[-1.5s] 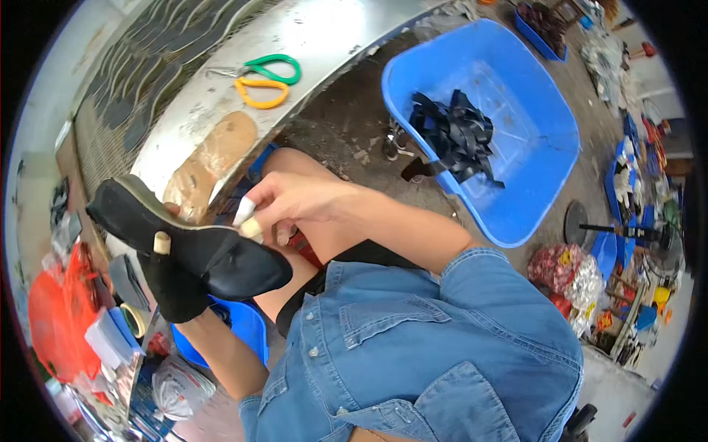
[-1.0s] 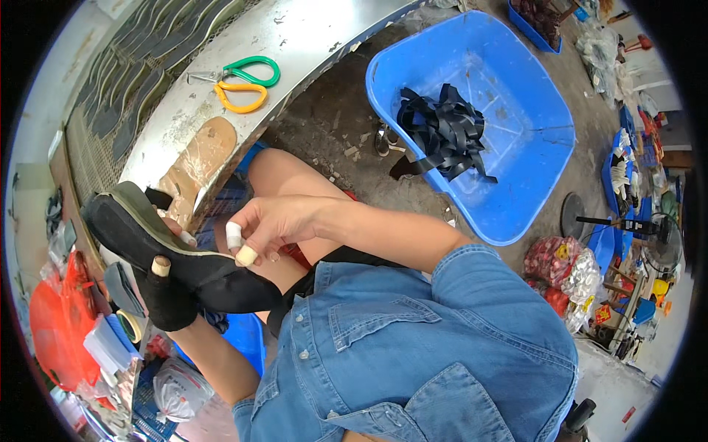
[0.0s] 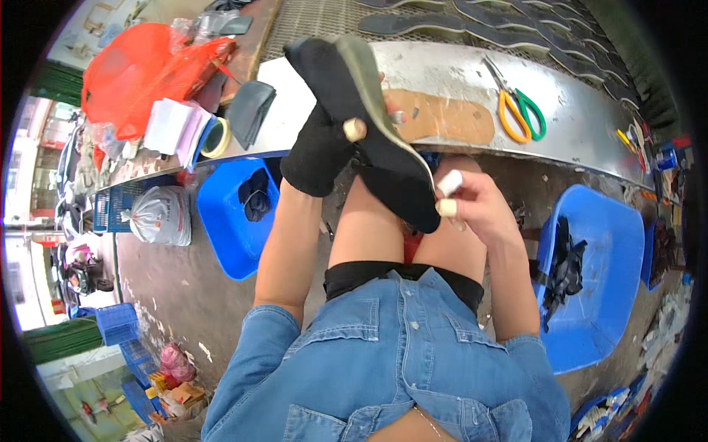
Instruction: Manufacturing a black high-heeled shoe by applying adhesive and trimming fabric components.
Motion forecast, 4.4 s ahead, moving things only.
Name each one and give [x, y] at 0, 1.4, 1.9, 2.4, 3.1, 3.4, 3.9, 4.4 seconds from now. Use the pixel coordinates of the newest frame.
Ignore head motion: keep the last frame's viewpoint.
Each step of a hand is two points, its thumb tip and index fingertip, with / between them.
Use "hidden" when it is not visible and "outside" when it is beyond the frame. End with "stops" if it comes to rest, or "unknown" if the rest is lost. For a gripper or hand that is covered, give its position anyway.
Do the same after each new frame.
black wedge-heeled shoe: [376, 141] [479, 136] [483, 145] [463, 163] [462, 162] [446, 156] [397, 187] [389, 207]
long black fabric strip: [299, 55] [466, 61] [480, 57] [469, 98] [482, 124] [487, 135] [495, 154] [483, 131]
left hand: [361, 123]/[377, 82] [430, 188]/[424, 171] [440, 195]/[444, 185] [417, 105]/[434, 26] [428, 92]/[426, 74] [439, 124]/[427, 83] [414, 136]/[417, 112] [418, 156]/[424, 136]
right hand: [441, 207]/[439, 198] [491, 117]/[491, 106] [502, 119]/[500, 110] [475, 154]/[465, 124] [465, 141]/[469, 115] [477, 139]/[463, 133] [489, 146]/[490, 108] [523, 129]/[482, 106]

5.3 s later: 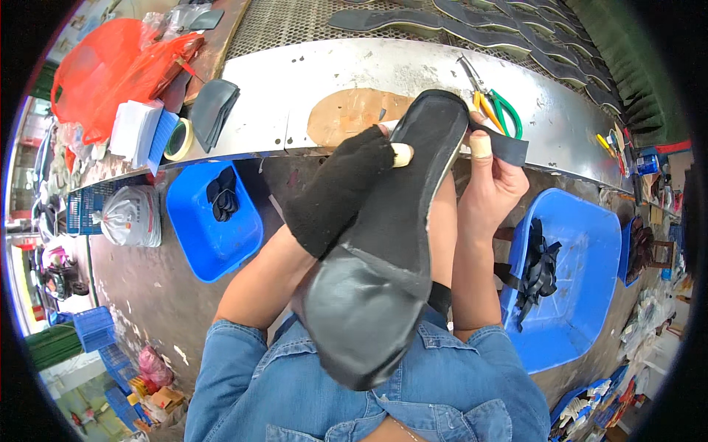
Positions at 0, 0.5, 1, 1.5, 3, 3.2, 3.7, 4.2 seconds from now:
black wedge-heeled shoe: [396, 215] [414, 204] [427, 183] [400, 163] [303, 136] [316, 134] [337, 149] [352, 167]
long black fabric strip: [481, 133] [469, 109] [457, 139] [433, 131] [349, 144] [360, 133] [374, 133] [385, 125]
left hand: [411, 151]/[415, 131] [408, 134]/[418, 137] [404, 105]/[429, 106] [348, 80]/[392, 74] [252, 98]/[314, 71] [271, 82]/[313, 67] [306, 89]/[342, 86] [332, 106]/[361, 95]
right hand: [475, 136]/[479, 116] [474, 133]/[481, 120] [457, 155]/[455, 121] [460, 178]/[461, 160] [391, 214]/[396, 203] [386, 207]/[404, 199] [395, 170]/[393, 150] [423, 134]/[430, 121]

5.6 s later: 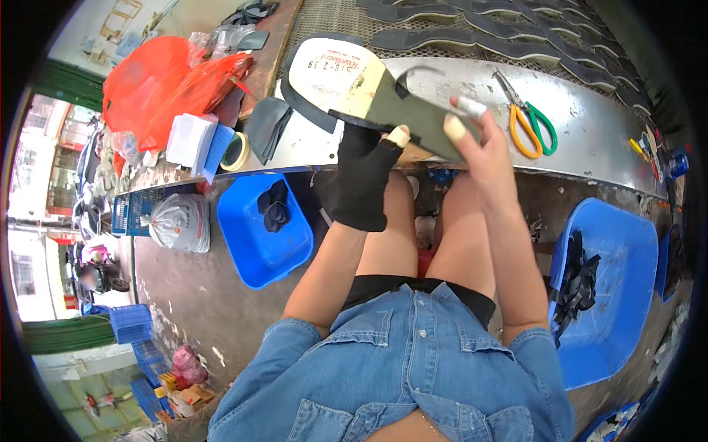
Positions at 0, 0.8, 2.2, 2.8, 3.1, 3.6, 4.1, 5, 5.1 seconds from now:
black wedge-heeled shoe: [382, 99] [433, 127] [411, 106] [435, 123] [448, 136] [444, 118] [458, 134] [503, 124] [502, 125]
long black fabric strip: [412, 75] [450, 128] [448, 155] [436, 224] [414, 264] [439, 229] [454, 194] [467, 173] [467, 177]
left hand: [404, 131]/[390, 101] [426, 144]/[421, 125] [404, 121]/[400, 108] [427, 153]/[420, 120] [421, 146]/[439, 143] [415, 134]/[420, 122] [408, 106]/[407, 108] [459, 199]/[456, 164] [463, 199]/[461, 165]
right hand: [447, 124]/[447, 103] [466, 131]/[470, 117] [492, 155]/[499, 141] [496, 111]/[495, 91] [497, 113]/[491, 101] [453, 140]/[454, 118] [477, 151]/[464, 138] [523, 117]/[508, 103] [525, 118]/[509, 104]

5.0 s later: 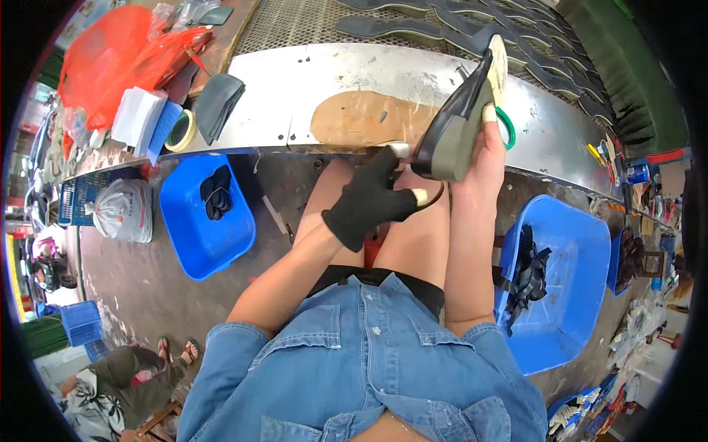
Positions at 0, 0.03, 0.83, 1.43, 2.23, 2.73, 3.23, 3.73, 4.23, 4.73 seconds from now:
black wedge-heeled shoe: [467, 116] [466, 117] [476, 97] [474, 93] [447, 80] [475, 91] [506, 85] [470, 74] [402, 88] [402, 88]
long black fabric strip: [426, 160] [425, 165] [425, 166] [376, 165] [388, 179] [407, 141] [346, 159] [321, 88] [337, 107] [442, 168]
left hand: [417, 186]/[415, 151] [421, 186]/[420, 152] [371, 176]/[389, 195] [294, 198]/[309, 212] [422, 140]/[419, 152] [368, 131]/[371, 151] [290, 186]/[289, 201] [301, 61]/[314, 58] [325, 91]/[331, 48] [343, 185]/[356, 155]
right hand: [488, 111]/[474, 96] [491, 112]/[475, 97] [499, 117]/[485, 96] [490, 127]/[477, 96] [462, 117]/[476, 123] [495, 136]/[492, 118] [536, 119]/[534, 104] [484, 90]/[469, 82] [424, 78]/[428, 63] [496, 183]/[483, 165]

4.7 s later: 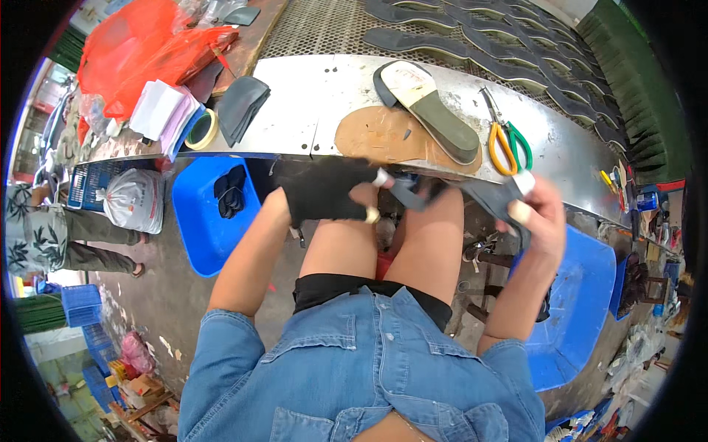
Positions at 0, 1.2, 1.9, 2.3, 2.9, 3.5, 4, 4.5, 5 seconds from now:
black wedge-heeled shoe: [427, 108] [423, 92] [438, 100] [420, 138] [360, 135] [354, 134] stops
long black fabric strip: [459, 190] [415, 257] [415, 257] [415, 257] [415, 257] [425, 172] [420, 182] [360, 226] [337, 216]
left hand: [363, 201]/[377, 172] [373, 41]/[378, 45] [401, 110]/[391, 107] [401, 180]/[416, 122] [350, 108]/[354, 109] [393, 160]/[388, 120] [376, 174]/[387, 142] [352, 211]/[362, 214] [327, 174]/[358, 216]
right hand: [512, 211]/[501, 192] [445, 143]/[466, 107] [437, 159]/[463, 132] [441, 156]/[450, 122] [443, 224]/[455, 221] [438, 169]/[425, 154] [472, 204]/[461, 173] [367, 266]/[355, 250] [391, 217]/[386, 198]

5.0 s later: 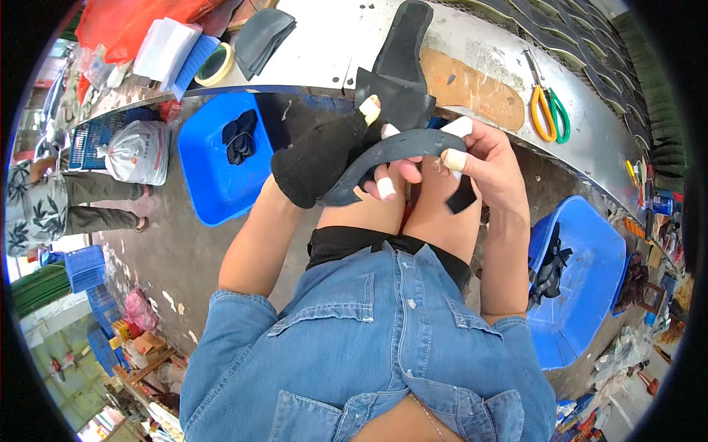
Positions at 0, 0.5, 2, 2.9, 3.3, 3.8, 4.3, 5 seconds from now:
black wedge-heeled shoe: [398, 71] [398, 71] [442, 186] [443, 183] [442, 182] [444, 160] [430, 168] [410, 159]
long black fabric strip: [393, 149] [346, 167] [428, 49] [427, 54] [439, 56] [423, 104] [477, 46] [502, 50]
left hand: [379, 101]/[407, 156] [318, 181]/[335, 170] [419, 55]/[429, 44] [402, 62]/[419, 50] [409, 65]/[430, 56] [438, 96]/[431, 66] [438, 100]/[437, 65] [420, 60]/[421, 61]
right hand: [445, 161]/[438, 140] [440, 70]/[457, 63] [451, 155]/[446, 102] [441, 140]/[441, 96] [442, 130]/[443, 97] [451, 122]/[463, 94] [477, 91]/[453, 80] [517, 97]/[527, 82]

